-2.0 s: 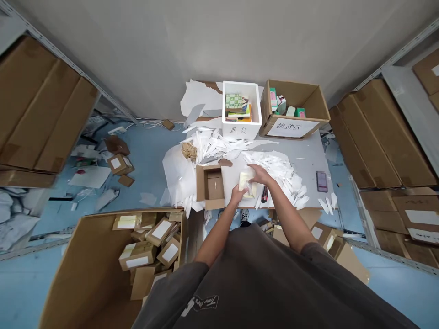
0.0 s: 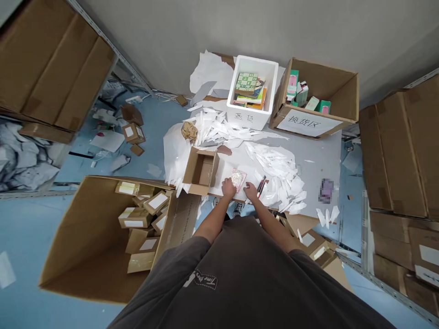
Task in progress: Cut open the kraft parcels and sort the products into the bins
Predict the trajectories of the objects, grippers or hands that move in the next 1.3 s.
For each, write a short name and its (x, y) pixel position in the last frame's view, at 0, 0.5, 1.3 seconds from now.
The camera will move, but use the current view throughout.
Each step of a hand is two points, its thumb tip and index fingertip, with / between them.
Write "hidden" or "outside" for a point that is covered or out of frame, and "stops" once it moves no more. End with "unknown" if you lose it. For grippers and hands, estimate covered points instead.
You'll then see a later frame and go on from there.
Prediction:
small flat product pack with pink front and cream back: (238, 180) (238, 178) (251, 165)
right hand: (244, 189)/(244, 183) (241, 182)/(244, 180) (250, 185)/(250, 171)

